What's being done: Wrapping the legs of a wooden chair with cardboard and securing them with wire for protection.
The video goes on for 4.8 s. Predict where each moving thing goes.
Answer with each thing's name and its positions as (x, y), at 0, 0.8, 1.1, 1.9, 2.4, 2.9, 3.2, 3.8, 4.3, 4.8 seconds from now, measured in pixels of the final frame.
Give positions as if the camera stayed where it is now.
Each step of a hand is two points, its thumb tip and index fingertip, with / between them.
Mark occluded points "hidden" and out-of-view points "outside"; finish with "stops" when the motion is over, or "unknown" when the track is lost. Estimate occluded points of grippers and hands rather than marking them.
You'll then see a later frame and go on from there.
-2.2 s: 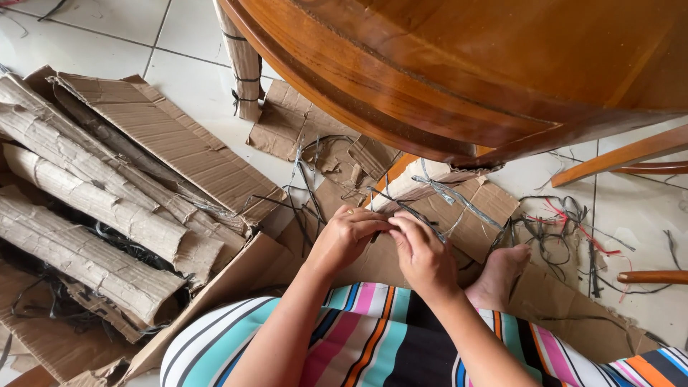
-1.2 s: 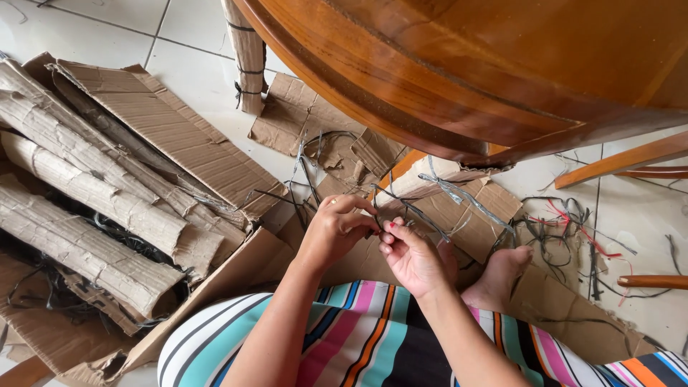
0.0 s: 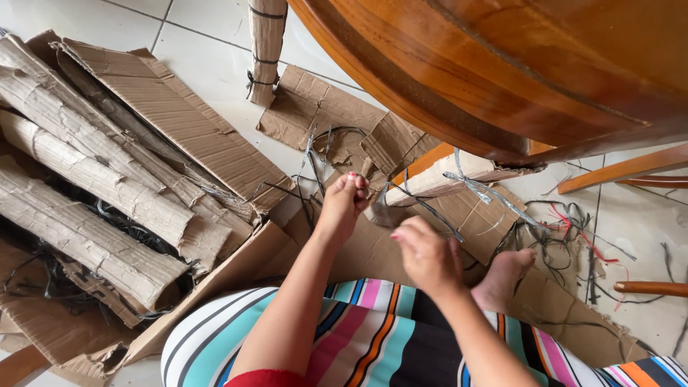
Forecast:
dark gray raffia string: (376, 195) (391, 214) (389, 218) (387, 216) (385, 214) (388, 205) stops
left hand: (353, 175)/(362, 187) (390, 208)/(389, 210) (392, 212)/(390, 212) (393, 213)/(391, 211) (384, 213)/(385, 212) (378, 210)/(384, 210) (388, 214)/(390, 211) (386, 212)/(385, 212) (391, 213)/(390, 216) (389, 215)/(388, 217)
right hand: (396, 236)/(396, 236) (396, 240)/(398, 248) (383, 243)/(384, 249) (389, 210)/(392, 209) (390, 214)/(389, 210) (390, 213)/(388, 211) (392, 211)/(394, 212) (393, 211)/(390, 212) (396, 212)/(393, 212) (392, 217)/(387, 212)

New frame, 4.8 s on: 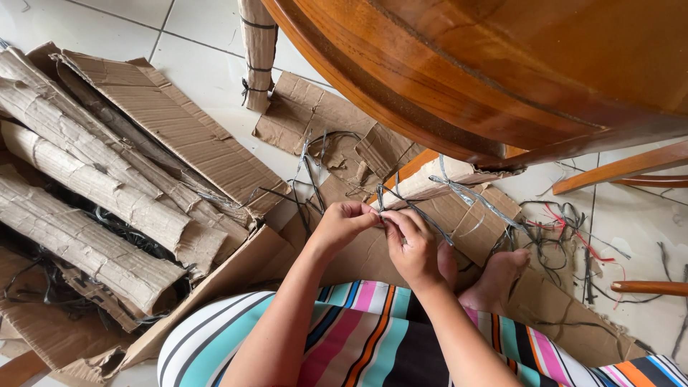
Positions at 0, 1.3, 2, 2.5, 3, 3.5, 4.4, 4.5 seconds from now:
gray raffia strip: (311, 174) (311, 174) (311, 174) (311, 174) (311, 174) (311, 174) (313, 189) (315, 187)
left hand: (383, 217)/(383, 219) (380, 222)/(376, 222) (378, 222)/(375, 218) (378, 221)/(377, 219) (383, 219)/(384, 215) (380, 221)/(378, 217) (309, 200)/(313, 184) (308, 200)/(311, 182)
right hand: (387, 218)/(381, 214) (390, 218)/(387, 216) (378, 221)/(378, 220) (386, 218)/(385, 221) (393, 216)/(394, 220) (391, 219)/(392, 220) (342, 258)/(343, 247) (330, 260)/(330, 245)

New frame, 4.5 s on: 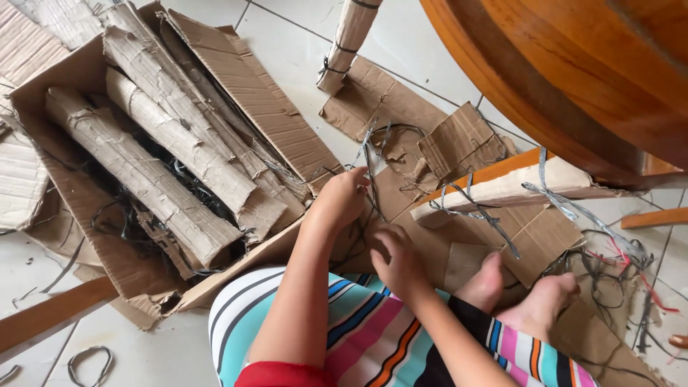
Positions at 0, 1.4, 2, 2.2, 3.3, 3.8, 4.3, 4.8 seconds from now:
gray raffia strip: (370, 177) (384, 198) (406, 212) (416, 212) (470, 258) (490, 267) (468, 267) (516, 257)
left hand: (361, 189)/(367, 171) (370, 185)/(391, 176) (398, 166)/(401, 153) (402, 161)/(411, 167) (391, 248)/(372, 205) (413, 272)/(388, 248) (458, 277)/(465, 271) (450, 253)/(459, 226)
right hand: (373, 251)/(375, 237) (378, 244)/(377, 231) (421, 236)/(419, 227) (433, 238)/(430, 228) (495, 269)/(486, 257) (494, 269)/(475, 261) (472, 273)/(473, 286) (520, 269)/(543, 303)

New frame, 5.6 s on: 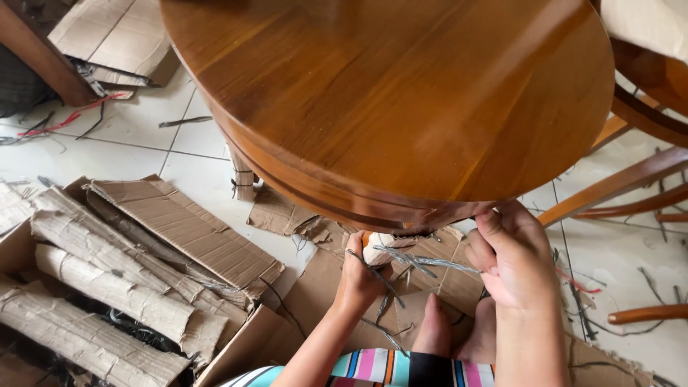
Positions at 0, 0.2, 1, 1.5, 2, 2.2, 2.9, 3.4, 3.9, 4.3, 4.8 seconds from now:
round wooden table: (392, 102) (383, 90) (341, 111) (371, 107) (371, 107) (371, 107) (375, 117) (364, 104) (402, 102) (422, 103) (413, 103)
gray raffia strip: (446, 263) (420, 264) (455, 314) (400, 330) (387, 317) (403, 300) (455, 261) (445, 257) (447, 266) (452, 268) (417, 266)
left hand: (384, 266)/(369, 234) (370, 264)/(355, 231) (303, 265)/(290, 280) (316, 299)/(284, 261) (314, 299)/(244, 296) (314, 306)/(253, 291) (322, 281)/(311, 268) (310, 283)/(298, 270) (311, 281)/(301, 270) (312, 269)/(306, 249) (294, 247)/(288, 235)
right hand: (482, 207)/(472, 208) (452, 206)/(446, 194) (456, 272)/(432, 260) (383, 336)/(366, 305) (371, 325)/(355, 305) (387, 311)/(370, 292) (504, 205)/(496, 229) (496, 192)/(473, 208) (510, 199)/(466, 211) (515, 201)/(472, 213) (474, 208)/(439, 210)

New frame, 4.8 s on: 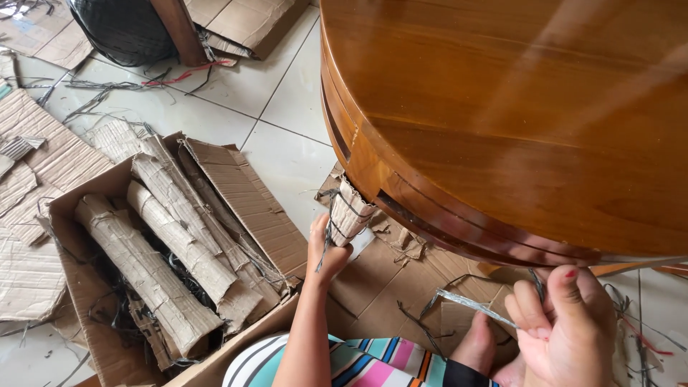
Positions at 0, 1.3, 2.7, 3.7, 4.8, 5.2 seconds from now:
round wooden table: (516, 124) (445, 131) (394, 100) (365, 117) (415, 126) (417, 130)
left hand: (346, 242)/(343, 228) (413, 285)/(384, 260) (408, 282)/(392, 247) (391, 285)/(372, 248) (405, 293)/(386, 251) (398, 288)/(383, 248)
right hand: (571, 265)/(521, 253) (480, 297)/(486, 303) (401, 286)/(404, 279) (485, 255)/(474, 217) (576, 246)/(531, 248) (566, 246)/(525, 230)

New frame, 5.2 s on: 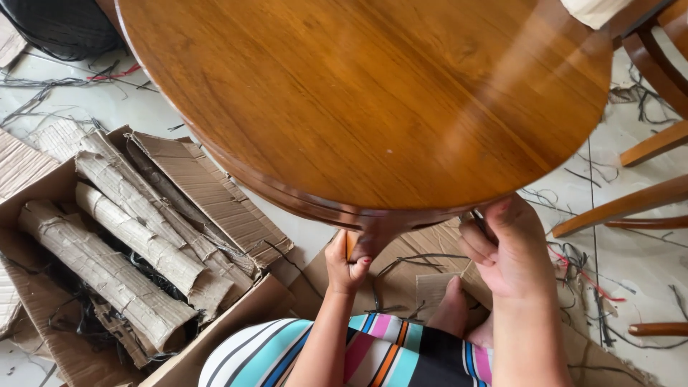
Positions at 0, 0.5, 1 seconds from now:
round wooden table: (365, 97) (349, 104) (349, 104)
left hand: (368, 260)/(352, 225) (374, 277)/(326, 252) (357, 333)/(354, 324)
right hand: (508, 197)/(473, 186) (420, 299)/(422, 280) (406, 296)/(405, 284)

